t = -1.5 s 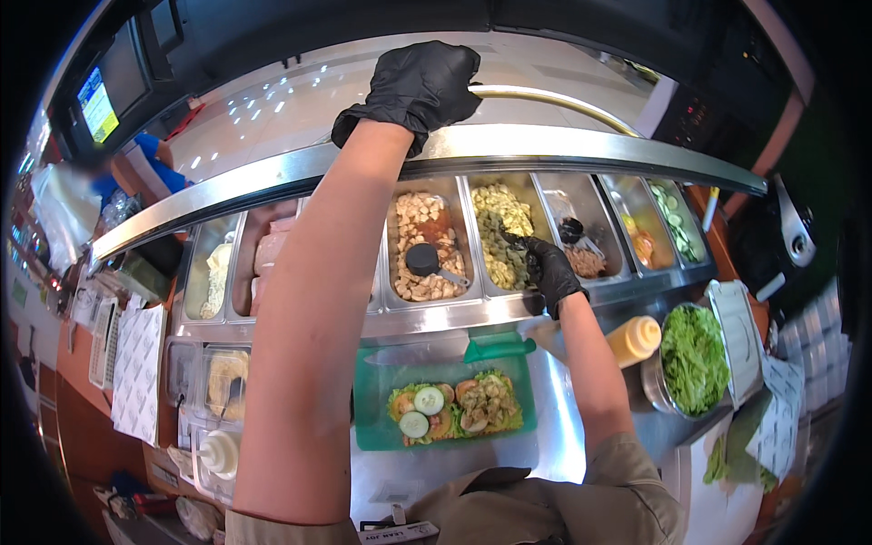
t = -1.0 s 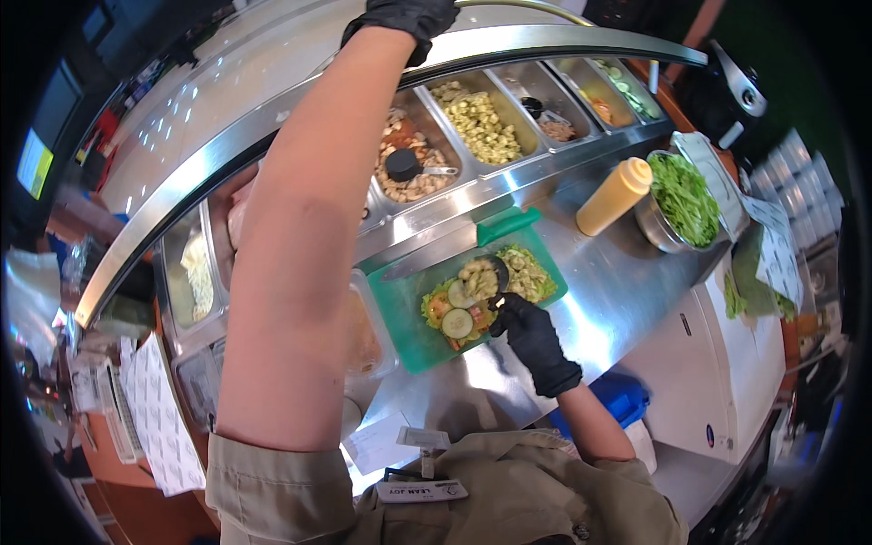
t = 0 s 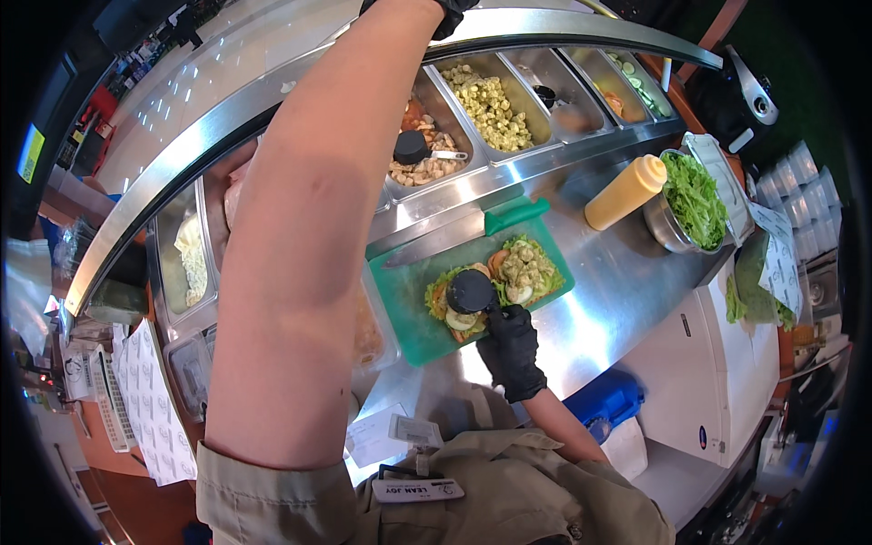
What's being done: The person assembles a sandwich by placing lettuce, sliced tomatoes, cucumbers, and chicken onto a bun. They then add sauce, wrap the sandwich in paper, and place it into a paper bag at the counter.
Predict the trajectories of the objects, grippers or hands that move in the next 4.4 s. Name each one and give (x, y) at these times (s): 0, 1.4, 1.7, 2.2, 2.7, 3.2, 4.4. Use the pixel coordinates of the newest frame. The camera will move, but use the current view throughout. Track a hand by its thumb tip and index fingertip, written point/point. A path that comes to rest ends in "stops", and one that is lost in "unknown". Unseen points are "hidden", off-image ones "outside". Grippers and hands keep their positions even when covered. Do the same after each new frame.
black measuring scoop: (470, 292) (503, 130) (492, 130) (520, 154) (470, 290) (526, 194) (536, 153)
steel-framed glass lid: (433, 33) (327, 67) (434, 30) (423, 27) (433, 26) (439, 31) (348, 150)
white squeeze bottle: (348, 407) (348, 407) (348, 407) hidden hidden hidden (298, 415)
left hand: outside outside outside outside outside outside (303, 414)/(246, 444)
right hand: (489, 333)/(491, 304) (529, 149)/(519, 140) (504, 139)/(497, 132) (550, 184)/(541, 189) (496, 339)/(493, 305) (550, 248)/(543, 237) (501, 382)/(481, 387)

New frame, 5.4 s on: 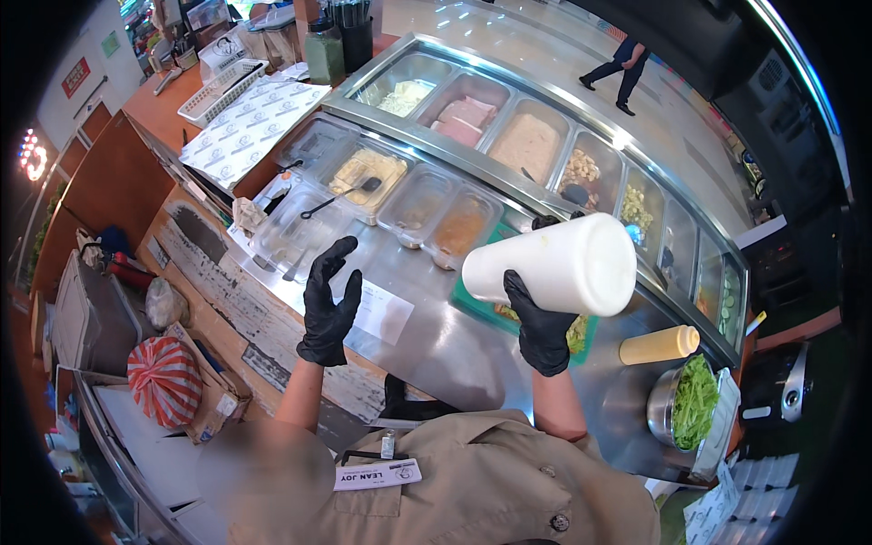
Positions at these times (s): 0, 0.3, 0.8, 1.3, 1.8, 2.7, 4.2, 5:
white squeeze bottle: (552, 268) (631, 268) (677, 256) (603, 260) (628, 240) (654, 284) (665, 337) (652, 390)
left hand: (357, 276)/(350, 246) (410, 237)/(404, 183) (644, 314)/(674, 203) (599, 288)/(616, 234) (622, 275)/(633, 232) (643, 310)/(658, 266) (667, 331)/(701, 265) (75, 323)/(72, 311)
right hand: (497, 286)/(539, 253) (561, 249)/(582, 222) (602, 280)/(637, 247) (579, 274)/(615, 244) (607, 256)/(640, 231) (647, 287)/(675, 273) (664, 333)/(678, 326) (624, 402)/(631, 382)

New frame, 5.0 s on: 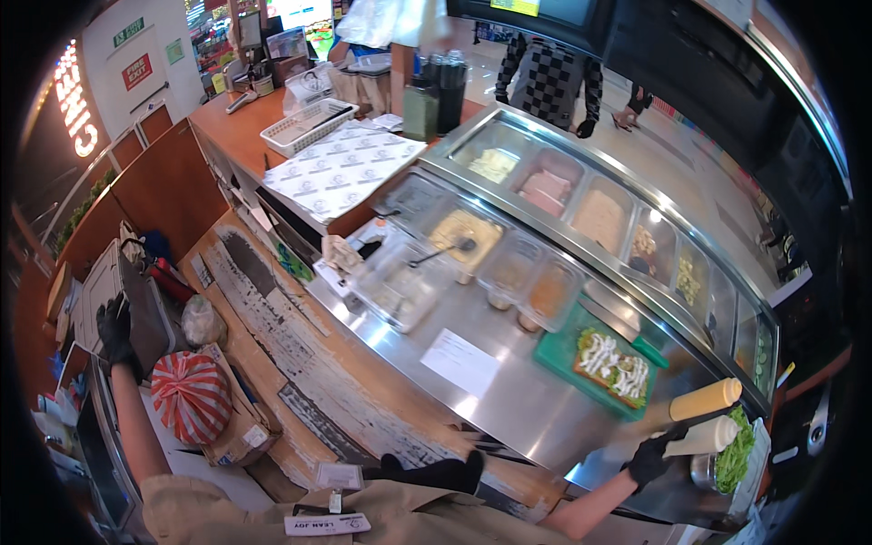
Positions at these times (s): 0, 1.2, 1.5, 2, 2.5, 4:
white squeeze bottle: (700, 437) (679, 431) (679, 431) (679, 431) (679, 431) hidden
large white paper bag with logo: hidden hidden hidden hidden (272, 205) (194, 161)
left hand: (113, 310)/(112, 297) (234, 238)/(230, 250) (242, 192)/(240, 203) (224, 223)/(225, 230) (214, 334)/(214, 337) (176, 176)/(181, 175)
right hand: (674, 451)/(682, 432) (244, 231)/(245, 232) (239, 202)/(243, 204) (234, 229)/(239, 231) (262, 230)/(263, 225) (174, 177)/(185, 157)

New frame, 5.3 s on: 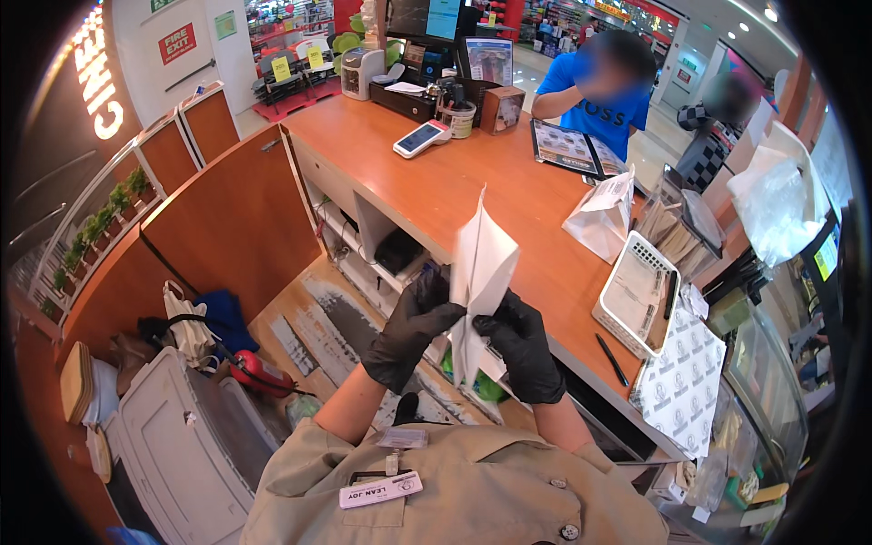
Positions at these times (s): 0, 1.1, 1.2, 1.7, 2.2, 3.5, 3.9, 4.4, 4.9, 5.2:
large white paper bag with logo: (480, 279) (554, 184) (561, 181) (612, 182) (563, 224) (521, 212) (487, 209) (483, 144) (529, 184) (529, 184)
left hand: (461, 308)/(465, 276) (578, 274)/(577, 248) (566, 267)/(570, 258) (547, 159)/(532, 142) (469, 188)/(474, 162) (438, 180)/(445, 163) (404, 178)/(412, 165) (487, 56)/(494, 71) (492, 59)/(487, 43) (557, 392)/(577, 390)
right hand: (478, 326)/(477, 295) (584, 221)/(553, 200) (556, 197)/(532, 183) (540, 128)/(539, 124) (569, 204)/(570, 197) (524, 154)/(531, 152) (509, 166)/(517, 164) (499, 274)/(512, 300) (509, 427)/(473, 431) (454, 463)/(460, 461)

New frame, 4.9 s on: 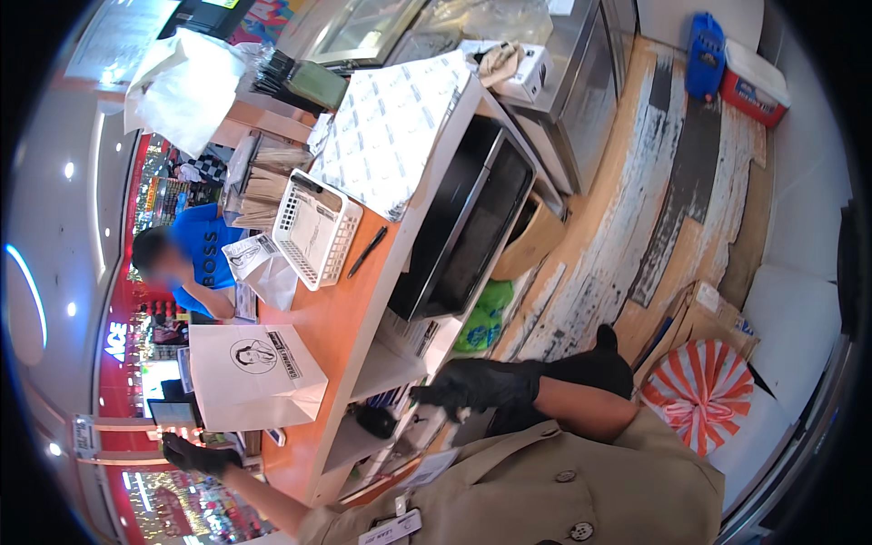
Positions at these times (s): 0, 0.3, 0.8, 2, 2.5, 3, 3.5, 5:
translucent plastic bag: hidden hidden hidden (438, 248) (443, 242) (445, 247) (513, 232) (413, 468)
left hand: (178, 432)/(172, 429) (445, 276)/(436, 255) (397, 253)/(391, 241) (430, 261)/(425, 259) (426, 265)/(423, 262) (435, 278)/(422, 260) (430, 254)/(424, 245) (391, 474)/(395, 463)
right hand: (427, 397)/(454, 414) (551, 363)/(553, 351) (568, 365)/(571, 367) (460, 262)/(457, 263) (444, 259)/(452, 263) (448, 265)/(451, 269) (601, 228)/(585, 216) (402, 463)/(401, 457)

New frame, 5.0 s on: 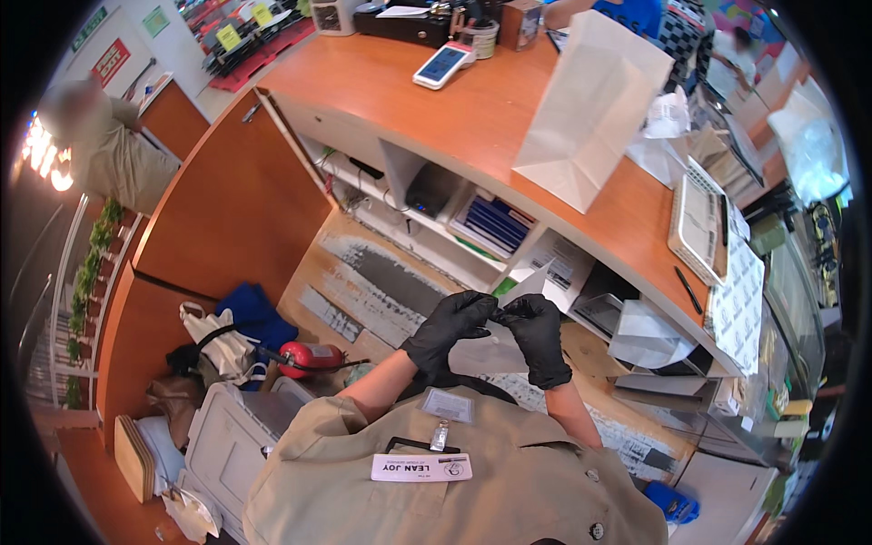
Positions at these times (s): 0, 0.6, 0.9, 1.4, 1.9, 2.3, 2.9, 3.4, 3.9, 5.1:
translucent plastic bag: (499, 334) (439, 307) (439, 300) (449, 286) (487, 273) (488, 266) (480, 321) (479, 342) (479, 342) (495, 292)
left hand: (489, 307)/(493, 302) (451, 312)/(456, 300) (459, 314)/(448, 291) (442, 282)/(442, 266) (475, 276)/(474, 252) (474, 282)/(477, 257) (475, 296)/(471, 288) (476, 302)/(480, 307) (477, 300)/(481, 302) (489, 305)/(500, 298)
right hand: (497, 313)/(506, 312) (478, 279)/(478, 280) (462, 290)/(464, 285) (475, 269)/(466, 267) (503, 268)/(496, 259) (493, 269)/(502, 238) (488, 278)/(488, 269) (499, 294)/(496, 280) (501, 298)/(499, 281) (501, 329)/(506, 301)

